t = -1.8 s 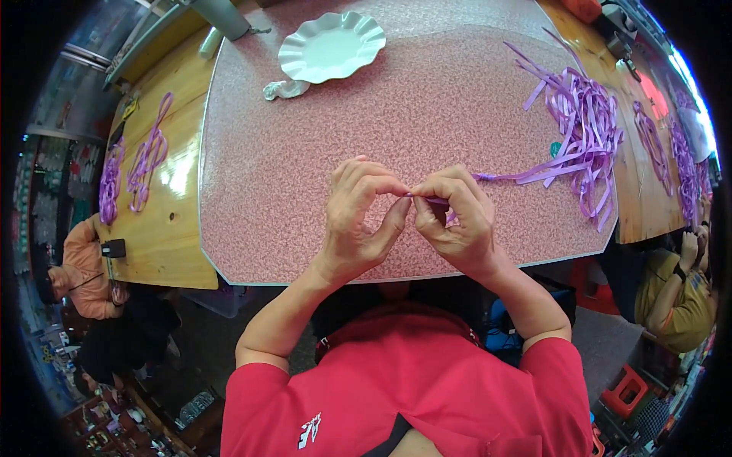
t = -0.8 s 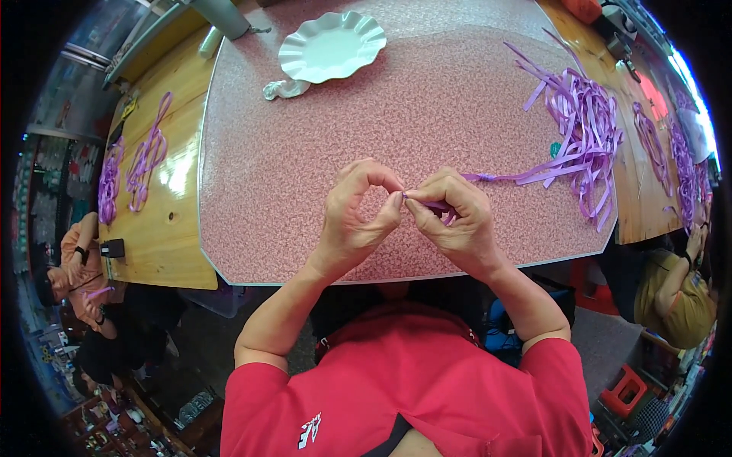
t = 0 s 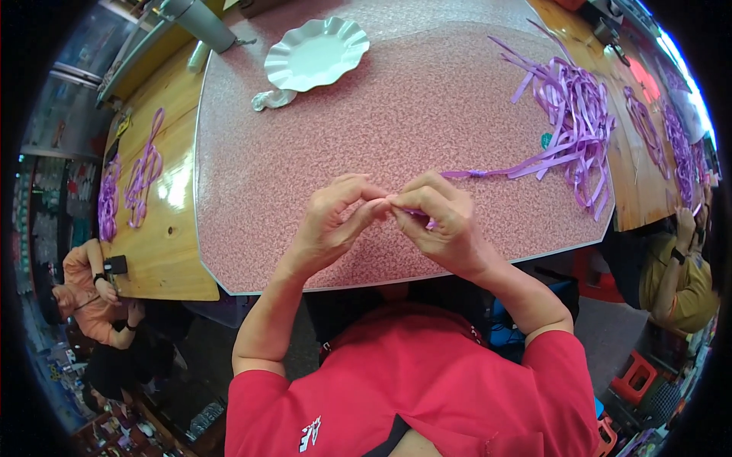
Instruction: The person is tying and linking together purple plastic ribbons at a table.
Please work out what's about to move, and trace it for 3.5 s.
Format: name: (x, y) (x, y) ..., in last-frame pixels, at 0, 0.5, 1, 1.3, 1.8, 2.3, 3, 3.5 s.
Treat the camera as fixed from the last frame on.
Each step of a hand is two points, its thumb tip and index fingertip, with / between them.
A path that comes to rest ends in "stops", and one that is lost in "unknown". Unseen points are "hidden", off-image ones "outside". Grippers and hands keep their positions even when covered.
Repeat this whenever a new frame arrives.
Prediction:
purple ribbon with clasp: (448, 175) (443, 175) (448, 175) (438, 178) (444, 175) (418, 185) (404, 247) (416, 168)
left hand: (387, 208)/(385, 203) (362, 237)/(356, 230) (315, 229)/(314, 233) (372, 245)/(368, 220) (347, 239)/(346, 242) (366, 197)/(356, 176) (399, 245)/(416, 225) (249, 192)/(249, 190)
right hand: (394, 208)/(398, 201) (379, 236)/(379, 228) (396, 227)/(399, 220) (382, 232)/(385, 224) (378, 241)/(379, 231) (475, 186)/(475, 176) (413, 239)/(409, 245) (559, 173)/(558, 169)

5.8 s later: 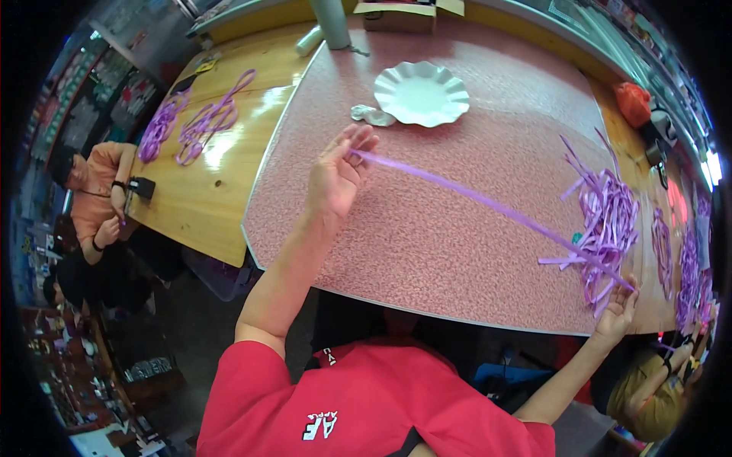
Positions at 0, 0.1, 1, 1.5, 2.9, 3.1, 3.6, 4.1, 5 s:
purple ribbon with clasp: (498, 207) (485, 225) (490, 228) (504, 213) (470, 226) (471, 224) (499, 256) (460, 263) (451, 260)
left hand: (339, 135)/(358, 125) (360, 142)/(374, 129) (532, 253)/(575, 251) (346, 143)/(376, 140) (469, 263)/(469, 252) (464, 259)/(473, 247) (468, 244)/(477, 240) (461, 234)/(465, 233) (470, 244)/(472, 239)
right hand: (635, 293)/(635, 279) (635, 294)/(636, 283) (559, 305)/(568, 292) (648, 306)/(649, 289) (470, 255)/(471, 246) (468, 258)/(473, 246) (477, 251)/(478, 241) (495, 244)/(495, 227) (481, 251)/(482, 239)

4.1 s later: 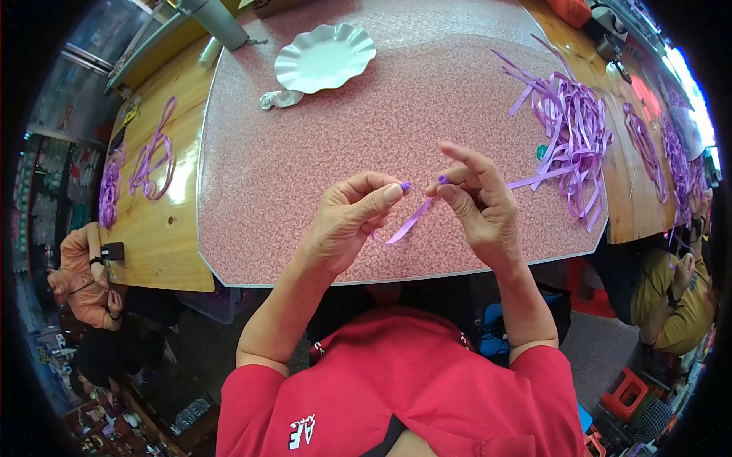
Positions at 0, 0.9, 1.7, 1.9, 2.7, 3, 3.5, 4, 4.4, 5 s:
purple ribbon with clasp: (412, 219) (399, 220) (413, 200) (415, 195) (425, 187) (431, 191) (485, 175) (429, 188) (306, 157) (306, 157)
purple ribbon with clasp: (538, 178) (538, 178) (538, 178) (538, 178) (538, 178) (538, 178) (538, 178) (521, 185) (509, 189) (527, 184)
left hand: (394, 191)/(400, 188) (404, 199)/(409, 193) (408, 203)/(407, 199) (412, 202)/(411, 197) (408, 193)/(413, 187) (410, 189)/(415, 199) (422, 203)/(415, 214) (354, 166)/(354, 168) (327, 172)/(318, 142) (419, 178)/(429, 167)
right hand: (440, 189)/(431, 171) (425, 202)/(423, 188) (423, 209)/(419, 197) (423, 207)/(420, 197) (423, 194)/(420, 181) (428, 199)/(426, 184) (421, 212)/(424, 203) (489, 170)/(486, 149) (515, 194)/(515, 182) (436, 183)/(426, 177)

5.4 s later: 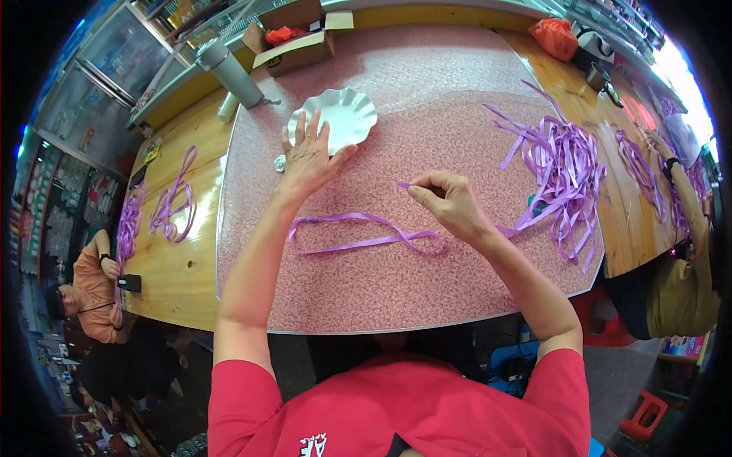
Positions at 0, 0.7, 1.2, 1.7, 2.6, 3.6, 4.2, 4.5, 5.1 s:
purple ribbon with clasp: (509, 232) (517, 235) (515, 239) (512, 240) (511, 240) (396, 228) (499, 241) (497, 241) (425, 235)
left hand: (352, 146)/(327, 124) (411, 224)/(424, 199) (409, 229)/(414, 217) (407, 241)/(411, 221) (405, 237)/(409, 224) (357, 230)/(362, 228) (407, 245)/(410, 239) (402, 247)/(407, 242) (405, 226)/(409, 225)
right hand: (412, 191)/(412, 192) (421, 212)/(417, 218) (421, 226)/(418, 231) (419, 233)/(417, 233) (417, 232)/(416, 236) (420, 228)/(422, 226) (419, 228)/(417, 237) (416, 226)/(416, 239) (427, 223)/(425, 222)

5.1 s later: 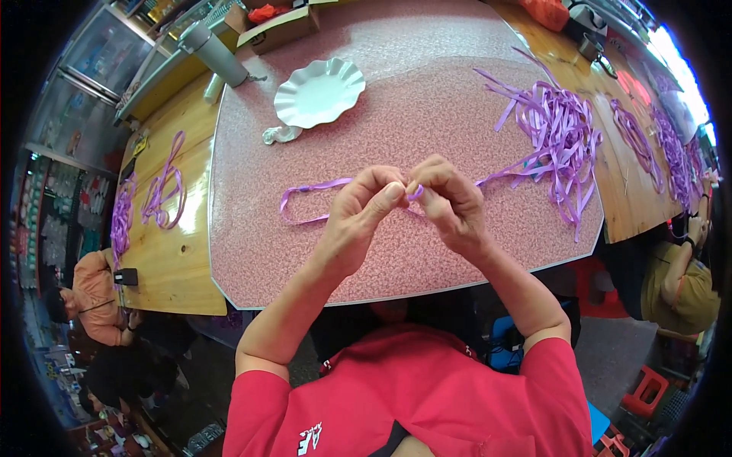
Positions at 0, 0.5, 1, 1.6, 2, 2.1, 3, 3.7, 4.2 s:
left hand: (395, 187)/(400, 186) (394, 192)/(397, 192) (404, 199)/(405, 196) (406, 195)/(397, 179) (401, 190)/(402, 182) (402, 189)/(399, 180) (405, 191)/(398, 182) (405, 194)/(397, 189) (411, 199)/(410, 194)
right hand: (418, 182)/(416, 182) (410, 201)/(414, 195) (416, 201)/(420, 197) (419, 180)/(418, 194) (417, 178)/(412, 187) (418, 177)/(411, 185) (420, 180)/(414, 182) (417, 193)/(415, 186) (425, 197)/(424, 189)

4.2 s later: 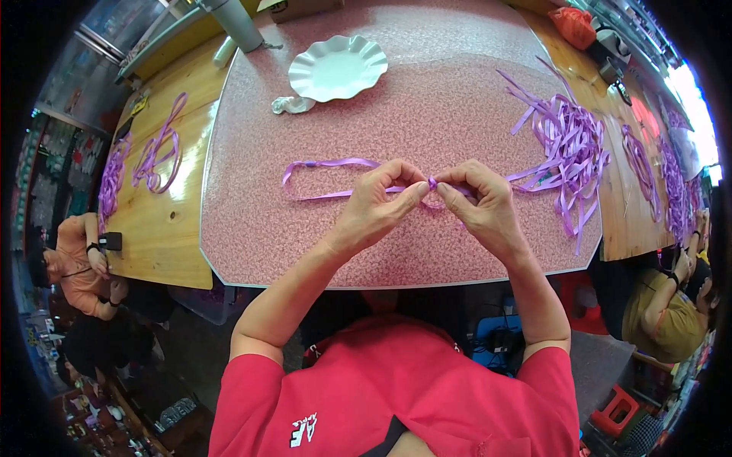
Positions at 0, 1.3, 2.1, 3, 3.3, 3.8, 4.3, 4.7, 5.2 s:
purple ribbon with clasp: (433, 183) (441, 190) (445, 193) (461, 198) (461, 198) (461, 198) (468, 208) (477, 212) (493, 204)
left hand: (426, 188)/(424, 183) (433, 191)/(430, 191) (435, 195)/(434, 192) (437, 198)/(438, 198) (439, 198)/(440, 195) (434, 203)/(432, 197) (437, 206)/(432, 199) (446, 217)/(455, 187) (397, 227)/(389, 227)
right hand: (440, 189)/(440, 180) (445, 191)/(443, 185) (448, 193)/(446, 185) (454, 197)/(455, 192) (453, 197)/(454, 196) (449, 197)/(451, 194) (445, 207)/(444, 196) (448, 206)/(442, 202) (423, 230)/(429, 226)

